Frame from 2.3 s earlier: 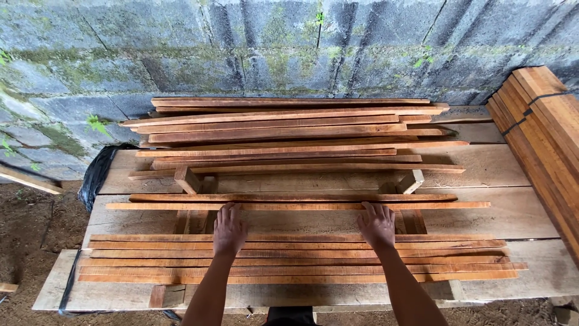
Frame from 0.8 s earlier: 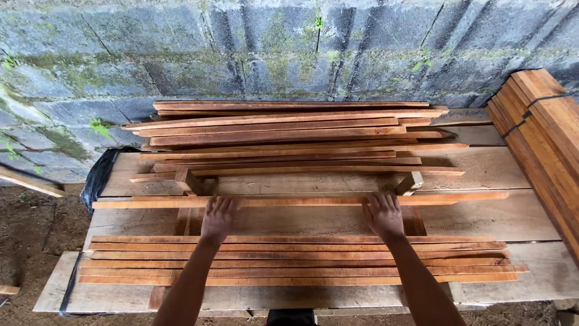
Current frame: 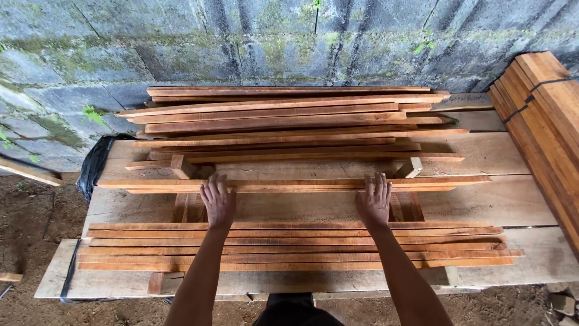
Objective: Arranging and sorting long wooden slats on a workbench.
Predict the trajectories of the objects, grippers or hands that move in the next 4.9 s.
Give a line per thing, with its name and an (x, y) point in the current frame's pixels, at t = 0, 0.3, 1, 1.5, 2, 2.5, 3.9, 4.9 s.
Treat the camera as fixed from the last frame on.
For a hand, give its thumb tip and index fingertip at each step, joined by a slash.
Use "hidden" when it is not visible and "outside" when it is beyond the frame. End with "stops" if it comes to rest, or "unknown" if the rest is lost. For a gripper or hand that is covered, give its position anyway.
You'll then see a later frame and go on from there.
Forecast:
long wooden slat: (290, 225) (291, 228) (287, 214) (287, 203) (285, 195) (285, 195) hidden hidden
long wooden slat: (295, 234) (295, 234) (295, 234) (295, 234) (291, 232) (294, 224) (293, 189) hidden
long wooden slat: (296, 242) (296, 242) (296, 242) (296, 242) (296, 242) (296, 242) (293, 224) (293, 188)
left hand: (237, 187)/(223, 176) (253, 222)/(246, 226) (255, 219)/(241, 211) (251, 213)/(240, 202) (249, 223)/(242, 235) (253, 231)/(243, 218) (251, 229)/(236, 221) (247, 232)/(242, 242)
right hand: (357, 194)/(366, 175) (344, 222)/(354, 229) (339, 221)/(356, 211) (344, 213)/(355, 198) (338, 223)/(350, 233) (338, 230)/(347, 219) (342, 231)/(350, 220) (344, 236)/(357, 246)

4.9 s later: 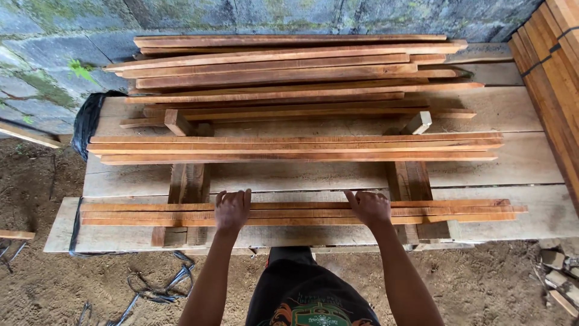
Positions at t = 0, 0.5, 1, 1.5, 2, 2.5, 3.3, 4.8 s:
long wooden slat: (296, 206) (290, 189) (288, 159) (288, 156) (288, 156) (288, 156) (288, 156) hidden
long wooden slat: (304, 214) (304, 214) (304, 214) (309, 218) (300, 190) (301, 181) (300, 167) hidden
left hand: (250, 191)/(246, 201) (245, 194)/(241, 182) (233, 164)/(230, 162) (248, 204)/(244, 211) (250, 196)/(241, 186) (244, 189)/(237, 175) (244, 230)/(240, 219) (260, 173)/(256, 137)
right hand: (347, 196)/(360, 206) (353, 195)/(352, 184) (363, 162)/(369, 157) (352, 206)/(360, 209) (342, 195)/(349, 185) (349, 191)/(360, 178) (345, 231)/(353, 220) (329, 171)/(325, 140)

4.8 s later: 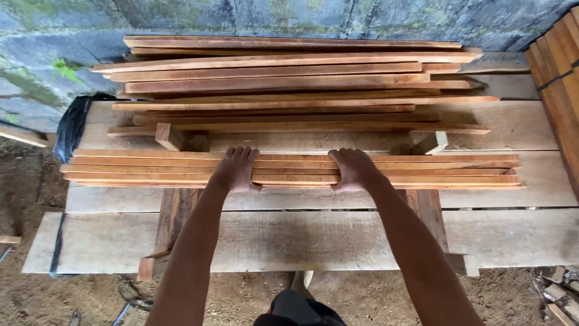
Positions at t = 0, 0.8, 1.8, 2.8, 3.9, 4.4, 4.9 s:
pointed wooden slat: hidden hidden hidden hidden (298, 204) (292, 226) (295, 240)
bunch of wooden slats: (295, 170) (293, 201) (298, 168) (301, 173) (296, 169) stops
left hand: (261, 192)/(257, 153) (251, 195)/(255, 183) (249, 170)/(257, 157) (255, 178)/(257, 166) (267, 211)/(262, 194) (255, 231)/(247, 224) (250, 251)/(248, 234)
right hand: (336, 192)/(332, 157) (341, 195)/(335, 185) (331, 172)/(334, 156) (335, 177)/(337, 168) (326, 218)/(331, 196) (333, 225)/(336, 217) (328, 248)/(337, 235)

